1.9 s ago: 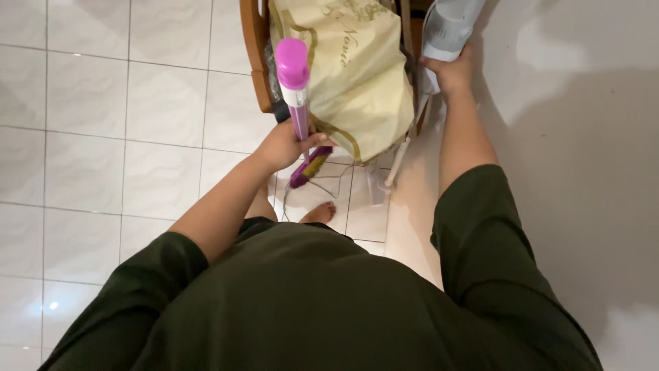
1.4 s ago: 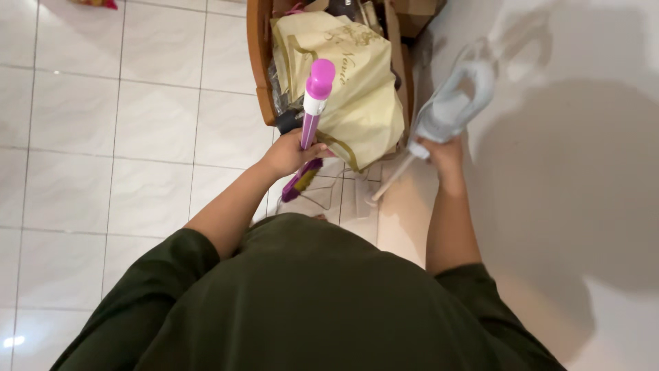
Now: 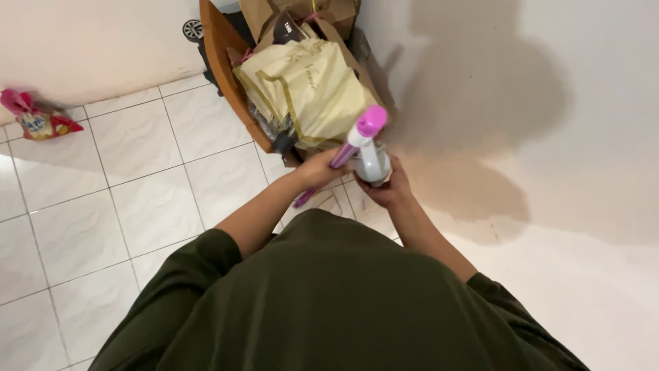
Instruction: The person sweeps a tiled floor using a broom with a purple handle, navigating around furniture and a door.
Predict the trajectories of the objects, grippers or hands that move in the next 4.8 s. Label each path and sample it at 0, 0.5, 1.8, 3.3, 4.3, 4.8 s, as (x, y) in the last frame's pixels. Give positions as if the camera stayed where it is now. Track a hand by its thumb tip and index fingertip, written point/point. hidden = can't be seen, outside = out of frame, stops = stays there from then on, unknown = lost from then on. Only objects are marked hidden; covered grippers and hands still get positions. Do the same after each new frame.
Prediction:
purple broom: (338, 161) (274, 185) (222, 318) (197, 217) (221, 242) (218, 256)
white and grey stick vacuum cleaner: (371, 167) (364, 262) outside (300, 189) (303, 164) (330, 255)
grey vacuum power cord: (338, 207) (337, 218) outside (386, 198) (315, 231) (315, 231)
left hand: (351, 169)/(352, 151) (291, 191)/(288, 190) (238, 314)/(239, 306) (210, 201)/(210, 199) (231, 226)/(230, 225) (229, 236)/(229, 235)
right hand: (390, 151)/(374, 151) (397, 246)/(380, 237) outside (368, 141)/(353, 85) (323, 144)/(327, 80) (365, 101)/(365, 91)

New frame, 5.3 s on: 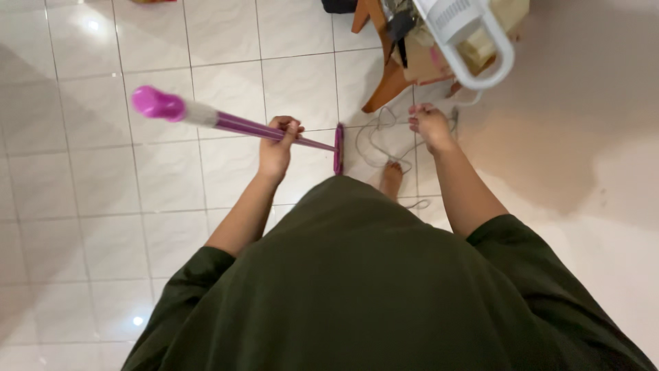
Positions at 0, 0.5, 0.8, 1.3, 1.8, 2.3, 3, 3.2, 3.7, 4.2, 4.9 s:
purple broom: (270, 132) (379, 138) (367, 148) (321, 164) (348, 155) (334, 160) (323, 171) (314, 165) (258, 153) (291, 123) (335, 101)
grey vacuum power cord: (383, 139) (406, 117) (390, 157) (386, 129) (380, 118) (369, 156) (359, 147) (348, 136) (299, 116) outside outside
left hand: (296, 123)/(297, 120) (389, 145)/(390, 133) (385, 151)/(386, 146) (353, 171)/(346, 143) (366, 163)/(366, 164) (364, 159)/(366, 160) (348, 169)/(346, 166) (335, 163)/(335, 163) (282, 147)/(281, 152) (314, 111)/(309, 115) (358, 87)/(352, 96)
right hand: (417, 104)/(411, 108) (440, 93)/(422, 95) (402, 169)/(392, 145) (380, 146)/(376, 151) (399, 145)/(393, 120) (370, 178)/(372, 144) (376, 117)/(372, 118) (380, 89)/(372, 90) (304, 49)/(303, 47) outside outside

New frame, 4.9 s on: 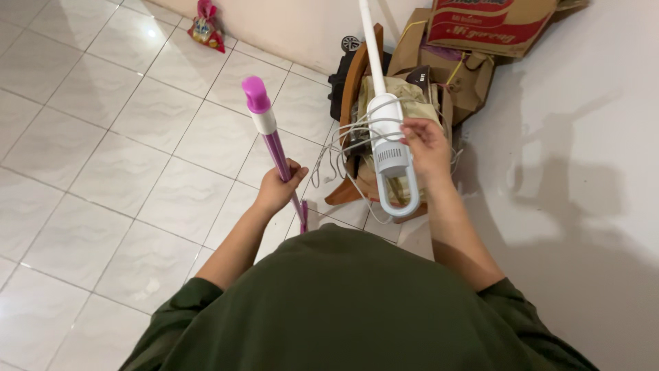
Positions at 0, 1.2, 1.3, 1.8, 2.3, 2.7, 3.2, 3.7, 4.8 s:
purple broom: (284, 173) (227, 160) (227, 168) (184, 141) (241, 124) (231, 70) (275, 50) outside outside
left hand: (306, 172)/(299, 176) (278, 184)/(280, 177) (274, 191)/(277, 189) (233, 165)/(228, 157) (274, 149)/(276, 143) (265, 99)/(264, 93) (304, 97)/(308, 91) (296, 37)/(294, 31) (287, 16)/(283, 12)
right hand: (407, 131)/(407, 124) (153, 142)/(176, 149) (158, 151)/(180, 157) (202, 171)/(204, 167) (242, 117)/(241, 113) (268, 58)/(265, 51) (234, 14)/(248, 17) outside outside

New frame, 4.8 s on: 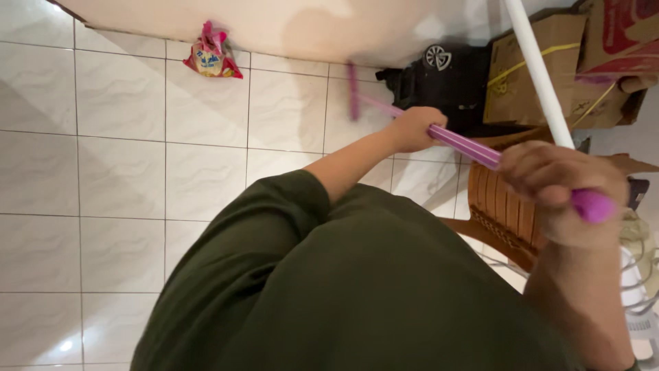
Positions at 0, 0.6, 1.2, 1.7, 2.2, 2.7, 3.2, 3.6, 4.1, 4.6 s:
purple broom: (427, 129) (382, 93) (328, 100) (338, 222) (274, 159) (181, 161) (53, 135) outside (200, 215) (50, 156)
left hand: (442, 141)/(432, 132) (402, 97)/(393, 95) (335, 93)/(329, 95) (332, 185)/(323, 189) (270, 124)/(258, 126) (225, 119)/(211, 116) (164, 160)/(130, 166) (163, 205)/(163, 211) (187, 182)/(189, 212) (64, 123)/(50, 120)
right hand: (534, 191)/(529, 198) (521, 114)/(517, 128) (400, 83)/(403, 87) (363, 139)/(365, 140) (320, 172)/(328, 150) (145, 135)/(176, 107) (141, 142)/(139, 133) outside (116, 172)/(129, 170) (38, 170)/(41, 166)

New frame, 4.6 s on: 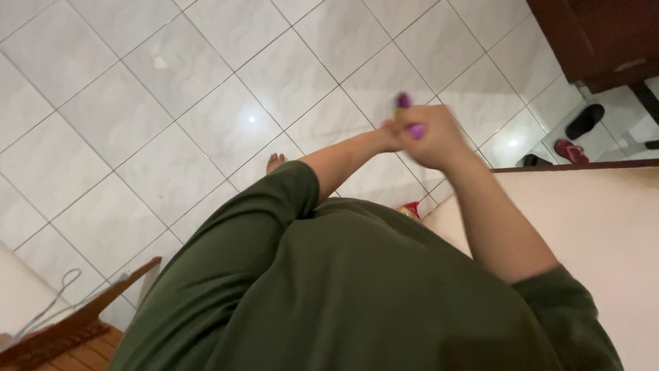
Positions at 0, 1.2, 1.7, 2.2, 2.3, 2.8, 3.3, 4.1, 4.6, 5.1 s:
purple broom: (408, 118) (351, 22) outside outside outside outside outside outside outside outside
left hand: (424, 134)/(434, 127) (368, 70)/(372, 59) outside (412, 9)/(408, 2) outside outside outside outside outside outside
right hand: (392, 127)/(395, 128) outside/(311, 3) outside outside outside outside outside outside outside outside

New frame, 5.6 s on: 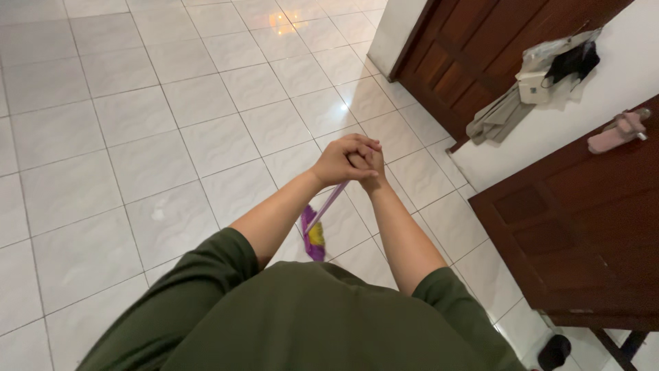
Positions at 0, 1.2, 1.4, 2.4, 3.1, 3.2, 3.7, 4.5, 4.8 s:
purple broom: (335, 195) (227, 159) (276, 162) (311, 151) (263, 90) (237, 87) (309, 73) (250, 55) (310, 52)
left hand: (374, 176)/(368, 164) (257, 182)/(258, 173) (304, 192)/(310, 186) (332, 175)/(328, 175) (283, 118)/(273, 113) (260, 117)/(251, 104) (328, 105)/(334, 107) (270, 89)/(271, 82) (326, 88)/(330, 90)
right hand: (349, 158)/(352, 162) (240, 128)/(239, 147) (242, 130)/(251, 146) (351, 116)/(351, 132) (308, 71)/(304, 79) (265, 78)/(270, 83) (295, 28)/(302, 34) (266, 33)/(268, 38) (296, 3)/(302, 10)

